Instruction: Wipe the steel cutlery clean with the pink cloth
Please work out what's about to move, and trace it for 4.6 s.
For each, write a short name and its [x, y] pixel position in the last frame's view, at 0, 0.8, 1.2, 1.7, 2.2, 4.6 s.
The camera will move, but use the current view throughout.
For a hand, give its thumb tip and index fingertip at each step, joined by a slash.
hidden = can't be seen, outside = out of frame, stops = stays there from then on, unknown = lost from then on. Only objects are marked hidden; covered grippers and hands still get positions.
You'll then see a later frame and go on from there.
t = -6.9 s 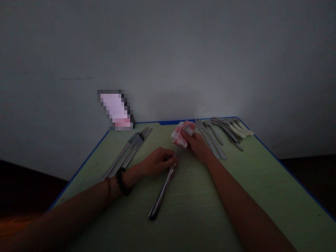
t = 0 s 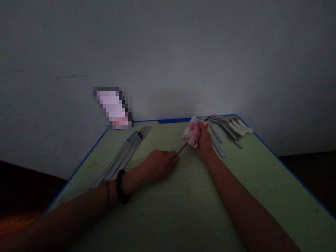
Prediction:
pink and white cloth: [194, 132] [196, 128] [192, 126] [189, 128] [182, 134] [186, 131]
steel table knife: [185, 146] [184, 142] [184, 140] [183, 142] [180, 139] [189, 130]
left hand: [178, 159]/[173, 163] [178, 156]/[171, 164] [178, 156]/[172, 163] [178, 161]/[169, 168] [177, 159]/[167, 168] [177, 153]/[173, 159]
right hand: [199, 122]/[194, 127] [207, 121]/[199, 122] [198, 122]/[195, 123] [194, 124]/[191, 124] [183, 135]/[184, 137] [184, 135]/[182, 135]

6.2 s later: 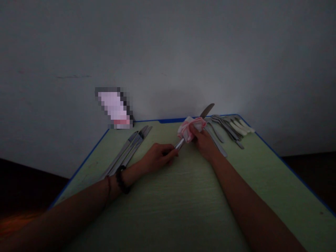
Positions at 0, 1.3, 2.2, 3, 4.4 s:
pink and white cloth: hidden [186, 134] hidden hidden [208, 130]
steel table knife: [192, 129] [188, 132] [185, 139] [186, 141] [190, 147]
left hand: [177, 152]/[174, 160] [174, 151]/[178, 151] [175, 151]/[177, 145] [178, 154]/[170, 160] [177, 164]/[170, 168]

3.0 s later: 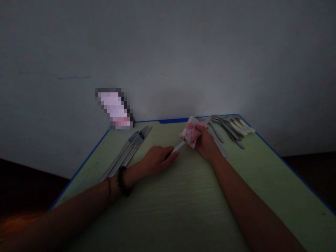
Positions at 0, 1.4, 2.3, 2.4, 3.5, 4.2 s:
pink and white cloth: hidden [208, 130] [210, 129] [210, 129] hidden [202, 132]
steel table knife: [186, 141] [190, 147] [189, 147] [189, 147] [186, 144] [191, 142]
left hand: [178, 154]/[171, 160] [178, 164]/[170, 168] [175, 165]/[166, 169] [175, 164]/[164, 169] [169, 160]/[158, 165] [177, 157]/[175, 167]

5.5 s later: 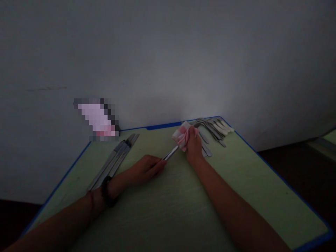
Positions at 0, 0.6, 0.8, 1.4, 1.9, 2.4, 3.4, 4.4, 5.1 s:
pink and white cloth: [183, 136] [178, 140] [180, 137] [179, 138] [162, 144] [165, 143] stops
steel table knife: [177, 148] [174, 148] [174, 148] [165, 126] [170, 135] [181, 129] [188, 137] [189, 141] [189, 141]
steel table knife: hidden hidden hidden hidden hidden hidden hidden [144, 156] [145, 148]
left hand: [166, 164]/[157, 175] [165, 160]/[155, 174] [164, 163]/[154, 176] [152, 146]/[148, 161] [166, 153]/[161, 168] [163, 159]/[167, 155] [165, 162]/[171, 150] [141, 162]/[141, 160] [138, 161]/[138, 164]
right hand: [191, 127]/[183, 134] [186, 130]/[179, 135] [188, 128]/[182, 135] [189, 127]/[189, 127] [165, 141]/[166, 146] [181, 135]/[181, 137] [185, 137]/[180, 131] [165, 149]/[163, 138] [166, 149]/[164, 139]

